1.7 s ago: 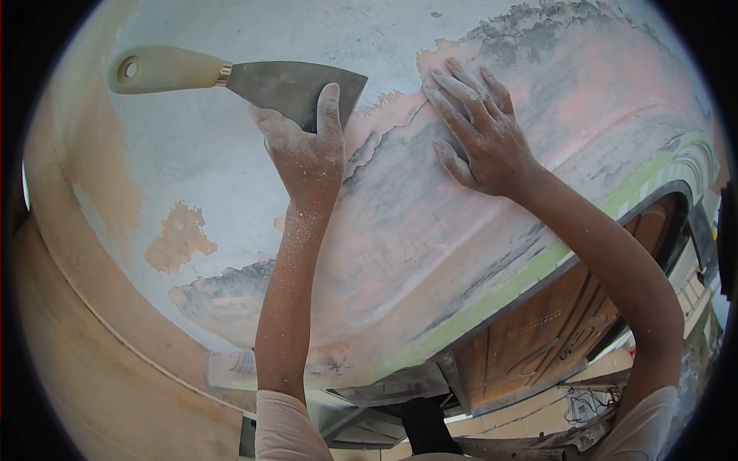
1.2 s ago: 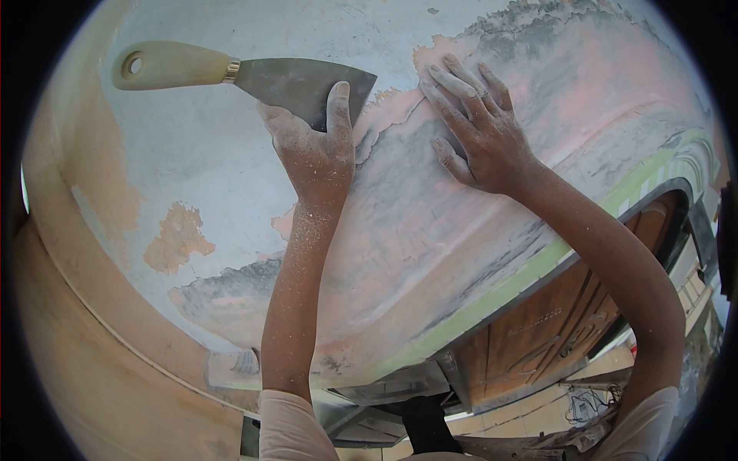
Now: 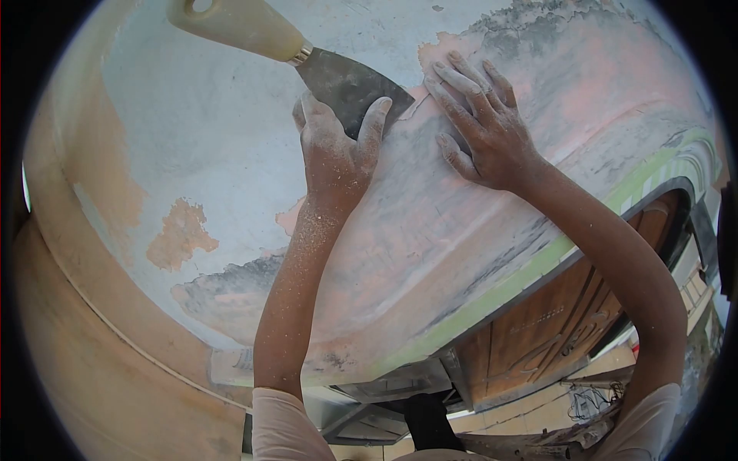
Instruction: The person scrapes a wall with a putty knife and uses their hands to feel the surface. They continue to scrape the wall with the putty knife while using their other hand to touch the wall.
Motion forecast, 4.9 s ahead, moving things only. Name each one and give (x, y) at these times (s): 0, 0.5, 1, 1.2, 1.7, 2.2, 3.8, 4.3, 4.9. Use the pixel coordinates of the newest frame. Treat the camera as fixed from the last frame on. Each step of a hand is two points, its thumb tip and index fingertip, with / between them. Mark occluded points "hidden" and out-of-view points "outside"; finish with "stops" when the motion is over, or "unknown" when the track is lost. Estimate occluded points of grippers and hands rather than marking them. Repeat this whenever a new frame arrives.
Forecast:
putty knife with cream handle: (310, 62) (337, 78) (309, 90) (295, 76) (265, 67) (273, 72) (246, 75) (271, 74) (260, 64)
left hand: (376, 102)/(327, 85) (392, 125)/(353, 102) (355, 122)/(319, 106) (346, 107)/(314, 95) (341, 100)/(300, 86) (348, 101)/(304, 89) (349, 104)/(307, 89) (356, 101)/(311, 87) (359, 95)/(312, 80)

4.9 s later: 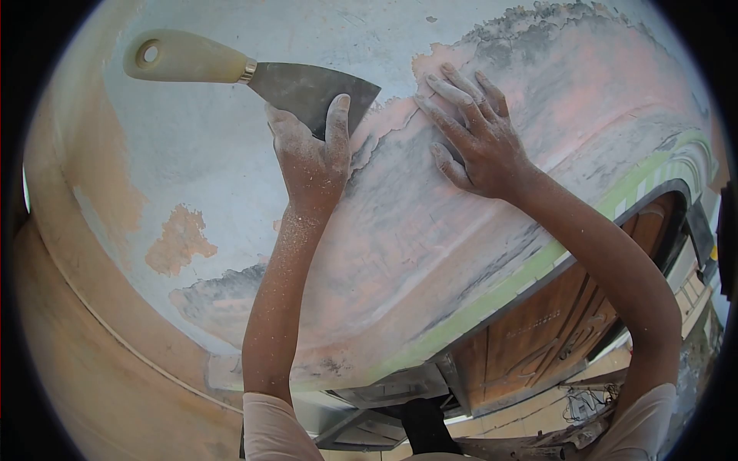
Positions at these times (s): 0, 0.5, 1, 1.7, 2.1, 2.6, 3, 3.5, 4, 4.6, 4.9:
putty knife with cream handle: (258, 75) (270, 76) (284, 74) (245, 89) (237, 85) (253, 91) (239, 107) (271, 91) (390, 151) outside outside
left hand: (354, 106)/(309, 91) (360, 109)/(321, 94) (362, 112)/(324, 94) (341, 118)/(304, 102) (337, 114)/(295, 96) (338, 117)/(300, 100) (339, 126)/(298, 104) (347, 128)/(320, 116) (373, 175)/(362, 149) (343, 167)/(306, 126) (354, 175)/(326, 130)
right hand: (436, 149)/(419, 103) (435, 149)/(418, 103) (434, 149)/(418, 104) (435, 148)/(418, 103) (435, 149)/(418, 104) (436, 150)/(416, 104) (435, 151)/(417, 105) (435, 149)/(416, 104) (396, 178)/(373, 147) (406, 60)/(407, 11) (421, 75)/(429, 32)

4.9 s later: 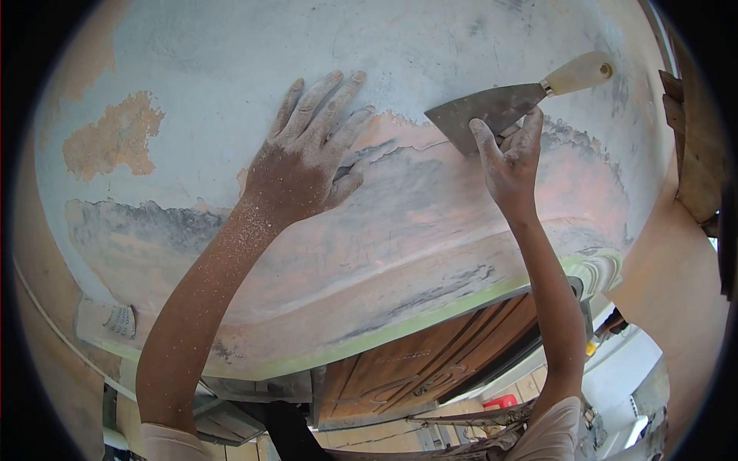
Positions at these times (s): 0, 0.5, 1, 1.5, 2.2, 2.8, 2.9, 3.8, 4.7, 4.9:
putty knife with cream handle: (537, 92) (500, 81) (474, 59) (487, 56) (446, 60) (423, 59) (439, 56) (448, 58) (289, 25) (308, 6)
left hand: (355, 166)/(368, 112) (350, 159)/(351, 105) (338, 156)/(340, 104) (338, 155)/(339, 106) (339, 158)/(336, 106) (334, 159)/(331, 99) (334, 161)/(330, 98) (333, 162)/(328, 101) (344, 102)/(319, 62) (359, 79)/(325, 33)
right hand: (472, 124)/(501, 102) (450, 123)/(478, 95) (423, 115)/(451, 78) (419, 113)/(449, 77) (407, 118)/(434, 80) (384, 121)/(414, 77) (380, 124)/(410, 78) (383, 128)/(410, 86) (415, 193)/(408, 173) (412, 195)/(409, 174)

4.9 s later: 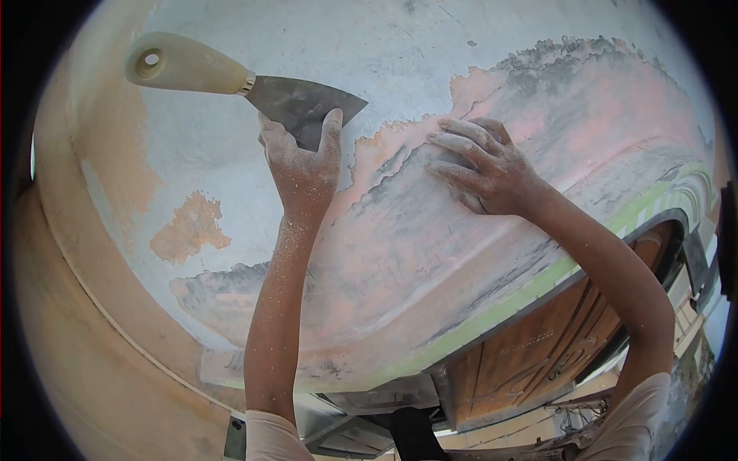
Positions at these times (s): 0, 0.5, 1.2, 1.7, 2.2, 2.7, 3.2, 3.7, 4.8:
putty knife with cream handle: (258, 88) (283, 93) (265, 94) (266, 102) (251, 111) (283, 114) (247, 122) (238, 131) (278, 136)
left hand: (336, 115)/(288, 95) (353, 124)/(307, 102) (344, 124)/(298, 102) (344, 128)/(291, 106) (338, 128)/(283, 114) (351, 136)/(293, 111) (339, 129)/(281, 129) (337, 130)/(276, 129) (350, 146)/(303, 141)

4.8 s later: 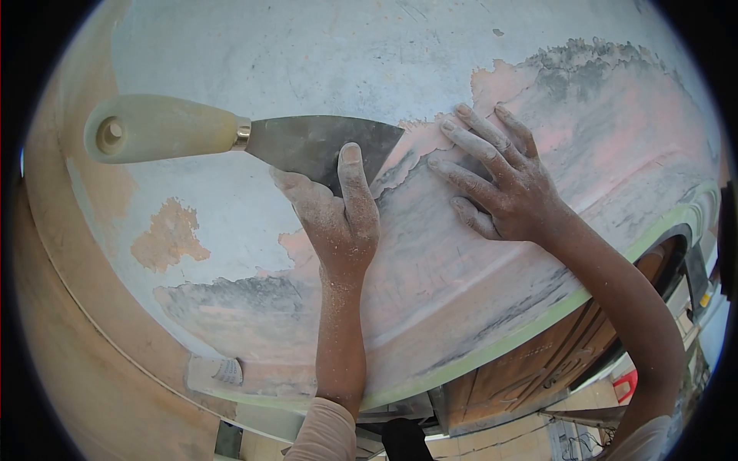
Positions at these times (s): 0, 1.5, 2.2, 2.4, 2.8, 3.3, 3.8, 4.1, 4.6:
putty knife with cream handle: (255, 137) (257, 148) (259, 156) (262, 154) (240, 162) (267, 142) (258, 130) (273, 116) (276, 120)
left hand: (344, 151)/(287, 142) (340, 146)/(270, 144) (347, 151)/(267, 148) (344, 153)/(268, 149) (340, 154)/(266, 151) (352, 138)/(295, 128) (346, 138)/(291, 123) (353, 142)/(295, 116) (354, 136)/(324, 124)

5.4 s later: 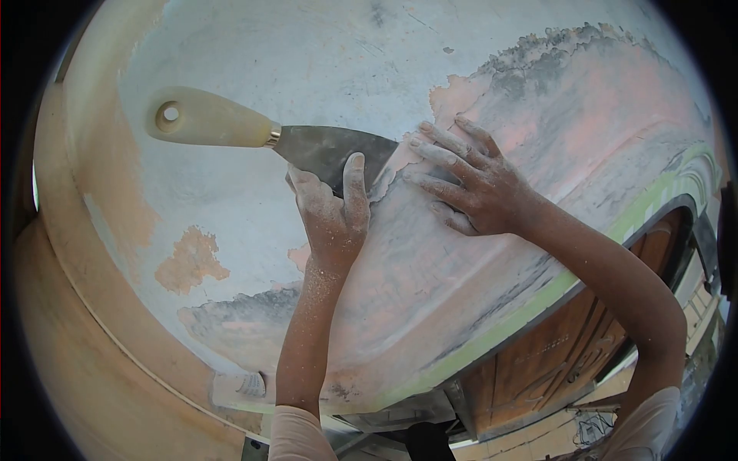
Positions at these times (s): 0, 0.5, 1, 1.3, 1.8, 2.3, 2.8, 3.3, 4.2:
putty knife with cream handle: (285, 139) (276, 121) (280, 122) (286, 115) (304, 113) (265, 107) (281, 100) (312, 104) (250, 129)
left hand: (351, 162)/(315, 142) (348, 148)/(310, 131) (350, 148)/(329, 138) (359, 145)/(339, 134) (370, 149)/(338, 128) (358, 142)/(318, 121) (373, 146)/(342, 126) (375, 144)/(350, 126) (329, 157)/(308, 142)

